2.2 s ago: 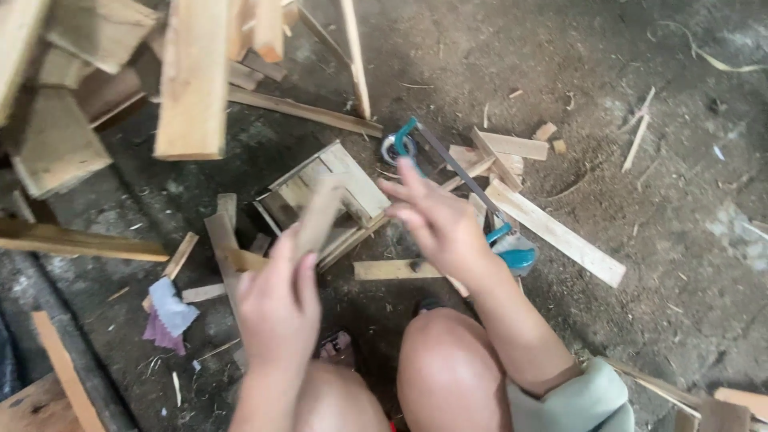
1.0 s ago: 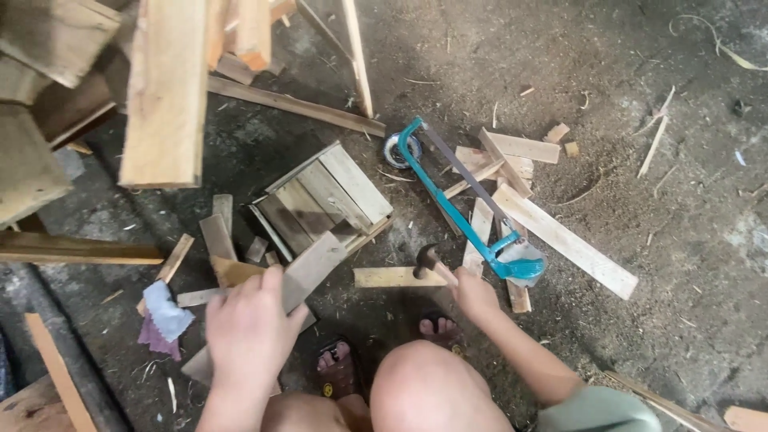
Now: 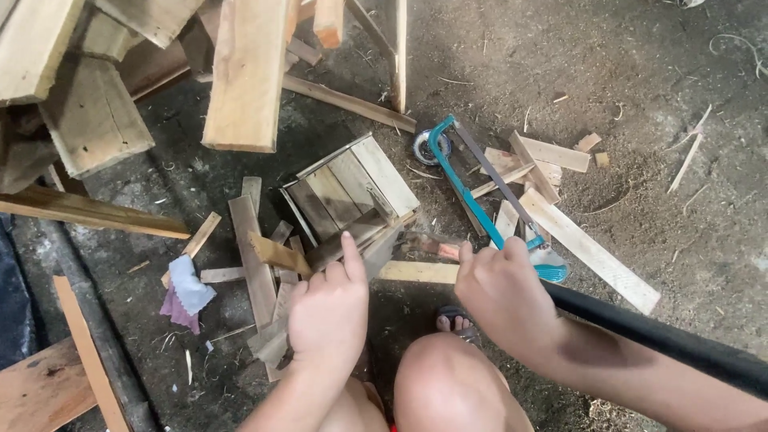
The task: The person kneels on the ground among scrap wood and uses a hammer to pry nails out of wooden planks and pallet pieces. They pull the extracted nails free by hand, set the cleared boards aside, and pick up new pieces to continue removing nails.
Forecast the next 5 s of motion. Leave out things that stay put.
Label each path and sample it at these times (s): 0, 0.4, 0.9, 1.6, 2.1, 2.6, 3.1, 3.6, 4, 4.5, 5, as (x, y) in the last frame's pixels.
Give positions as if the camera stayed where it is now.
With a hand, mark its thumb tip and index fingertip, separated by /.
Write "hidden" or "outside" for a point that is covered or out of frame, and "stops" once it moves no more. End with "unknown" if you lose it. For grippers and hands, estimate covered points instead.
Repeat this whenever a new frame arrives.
short grey-brown wooden plank: (348, 276) (352, 270) (352, 265) (333, 255) (341, 261) (344, 258) (343, 254) (335, 251) (335, 247) (344, 242) (345, 250)
claw hammer with black grip: (528, 283) (515, 279) (508, 279) (506, 270) (499, 281) (495, 272) (491, 258) (491, 261) (511, 251) (515, 262) (473, 252)
left hand: (341, 277)/(341, 233) (347, 276)/(342, 238) (346, 271)/(340, 235) (340, 281)/(312, 232) (341, 268)/(330, 225) (334, 266)/(328, 226) (329, 257)/(323, 228) (341, 275)/(311, 238) (342, 262)/(318, 252) (353, 253)/(339, 240) (341, 243)/(355, 267)
right hand: (493, 259)/(477, 234) (477, 261)/(465, 234) (467, 269)/(462, 238) (460, 241)/(455, 238) (448, 249)/(452, 255) (446, 241)/(453, 251) (451, 234)/(443, 234) (458, 242)/(433, 232) (477, 244)/(469, 246) (473, 260)/(493, 236) (439, 239)/(449, 208)

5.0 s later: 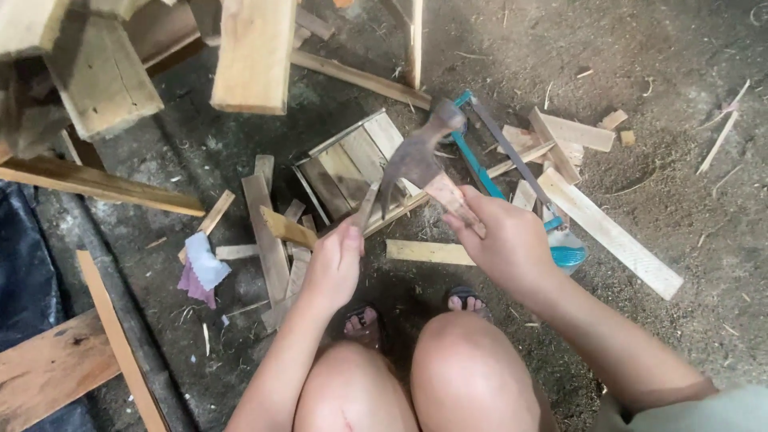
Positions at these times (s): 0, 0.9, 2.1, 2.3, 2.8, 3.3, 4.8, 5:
short grey-brown wooden plank: (355, 230) (333, 222) (347, 243) (347, 244) (342, 243) (347, 246) (275, 226) (291, 221)
claw hammer with black grip: (486, 234) (444, 256) (460, 230) (460, 231) (448, 241) (453, 239) (462, 273) (452, 274)
left hand: (351, 223)/(365, 248) (325, 206)/(348, 200) (335, 222)/(367, 231) (338, 219)/(364, 253) (329, 223)/(364, 244) (338, 221)/(372, 242) (230, 225)/(291, 191) (258, 214)/(304, 187)
right hand: (451, 221)/(462, 189) (418, 251)/(421, 218) (424, 218)/(441, 187) (426, 215)/(444, 193) (418, 230)/(431, 199) (424, 225)/(438, 204) (431, 272)/(441, 240) (421, 277)/(424, 246)

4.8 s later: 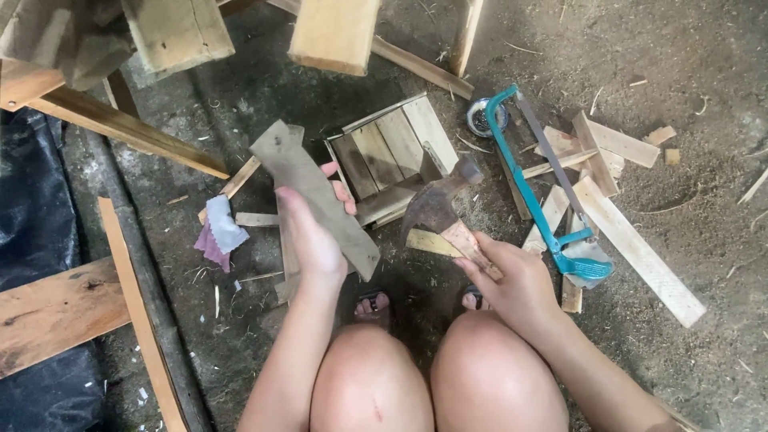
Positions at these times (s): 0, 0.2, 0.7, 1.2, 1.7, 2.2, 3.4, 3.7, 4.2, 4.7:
short grey-brown wooden plank: (314, 198) (332, 196) (325, 188) (299, 189) (299, 199) (323, 199) (388, 229) (377, 209) (383, 218) (382, 233)
claw hammer with black grip: (494, 271) (484, 271) (477, 264) (477, 267) (483, 250) (465, 239) (490, 225) (490, 219) (491, 224) (482, 223)
left hand: (271, 191)/(334, 164) (301, 184)/(347, 161) (293, 186)/(344, 155) (254, 195)/(318, 155) (241, 199)/(298, 159) (269, 211)/(310, 158) (411, 236)/(404, 244) (367, 198)/(390, 232) (374, 198)/(399, 236) (370, 197)/(397, 236)
right hand: (462, 265)/(476, 235) (451, 270)/(458, 239) (439, 257)/(442, 233) (436, 261)/(439, 240) (453, 248)/(461, 226) (421, 229)/(431, 226) (447, 210)/(472, 208) (458, 198)/(468, 195) (462, 195)/(469, 194) (449, 191)/(461, 186)

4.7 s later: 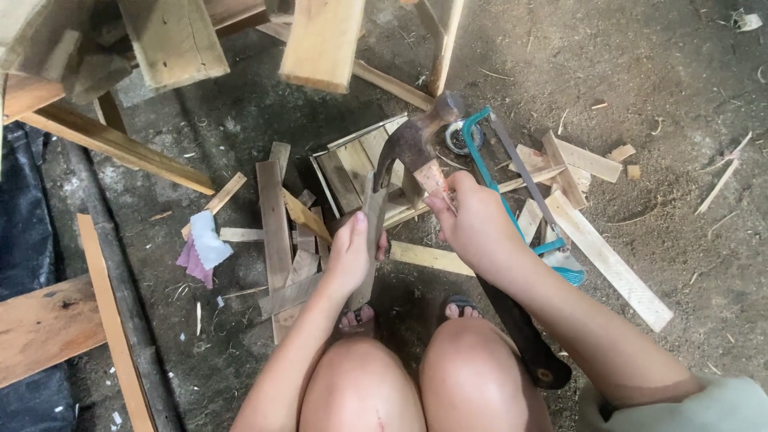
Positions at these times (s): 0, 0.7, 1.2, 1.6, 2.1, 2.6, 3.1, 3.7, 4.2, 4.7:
short grey-brown wooden plank: (370, 242) (365, 243) (371, 248) (369, 249) (367, 247) (370, 248) (363, 237) (345, 232) (342, 257) (350, 263)
claw hammer with black grip: (464, 230) (457, 241) (461, 235) (459, 237) (458, 239) (455, 242) (476, 239) (513, 265) (503, 285) (438, 259)
left hand: (359, 208)/(385, 245) (351, 209)/(384, 248) (358, 213)/(389, 256) (355, 214)/(385, 253) (355, 215)/(385, 253) (358, 215)/(386, 249) (355, 217)/(378, 253) (363, 230)/(338, 220) (373, 261)/(341, 249) (373, 253)/(354, 235)
right hand: (433, 201)/(445, 197) (424, 211)/(437, 206) (428, 204)/(444, 198) (426, 208)/(443, 205) (426, 211)/(440, 203) (421, 209)/(438, 206) (441, 210)/(452, 202) (486, 259)/(490, 247) (475, 270)/(480, 282) (417, 254)/(428, 259)

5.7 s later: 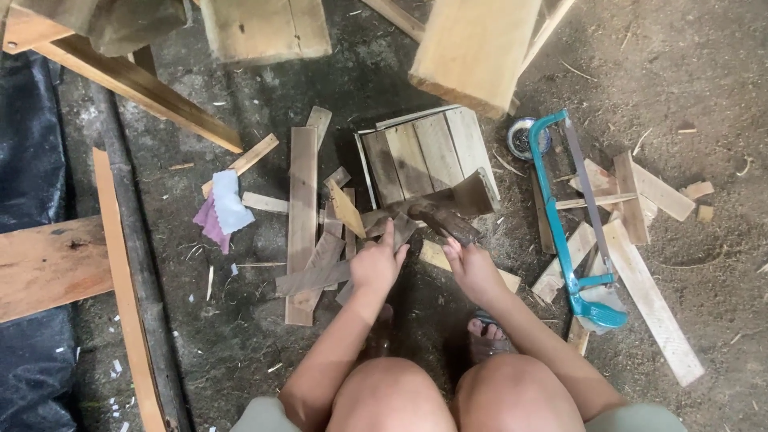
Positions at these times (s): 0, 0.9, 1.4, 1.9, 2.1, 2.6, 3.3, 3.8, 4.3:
short grey-brown wooden plank: (378, 253) (383, 249) (367, 237) (331, 241) (329, 243) (343, 248) (348, 248) (339, 245) (340, 248)
claw hammer with black grip: (466, 260) (481, 268) (492, 278) (491, 289) (489, 290) (489, 290) (491, 290) (496, 291) (513, 297)
left hand: (405, 246)/(388, 221) (411, 238)/(378, 228) (375, 215)/(368, 195) (308, 207)/(328, 221) (285, 215)/(311, 222) (298, 224)/(324, 228) (305, 222)/(330, 229) (297, 220)/(323, 224) (297, 216)/(324, 222)
right hand: (447, 251)/(456, 257) (461, 257)/(469, 262) (472, 270)/(473, 270) (493, 275)/(472, 291) (494, 278)/(473, 295) (495, 276)/(475, 296) (493, 276)/(478, 297) (498, 276)/(479, 297) (515, 279)/(494, 301)

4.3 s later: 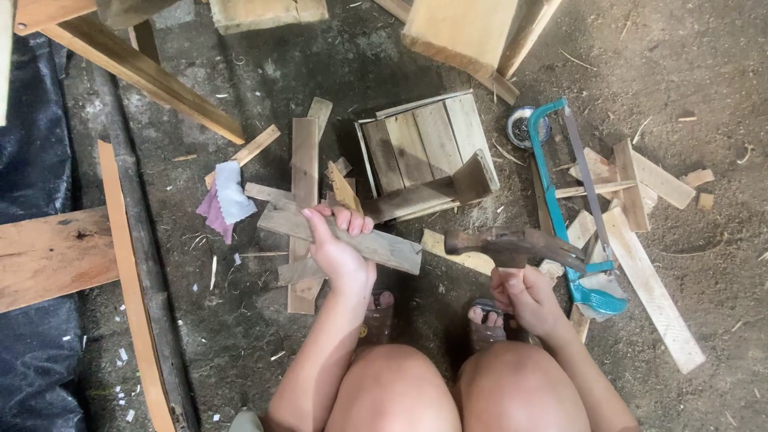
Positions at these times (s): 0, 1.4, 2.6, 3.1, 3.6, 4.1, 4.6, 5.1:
short grey-brown wooden plank: (341, 239) (347, 214) (368, 234) (368, 231) (364, 221) (364, 219) (364, 218) (368, 224)
claw hammer with black grip: (511, 288) (489, 290) (499, 279) (495, 276) (495, 278) (490, 280) stops
left hand: (298, 207)/(325, 214) (334, 174)/(303, 201) (376, 206)/(386, 200) (383, 204)/(391, 205) (374, 195)/(384, 197) (374, 192)/(383, 194) (379, 194)/(388, 194) (392, 201)/(397, 196)
right hand: (513, 270)/(492, 292) (482, 282)/(477, 283) (467, 266)/(484, 256) (468, 263)/(489, 258) (452, 268)/(479, 259) (453, 271)/(480, 266) (451, 275)/(472, 268) (450, 274)/(462, 265)

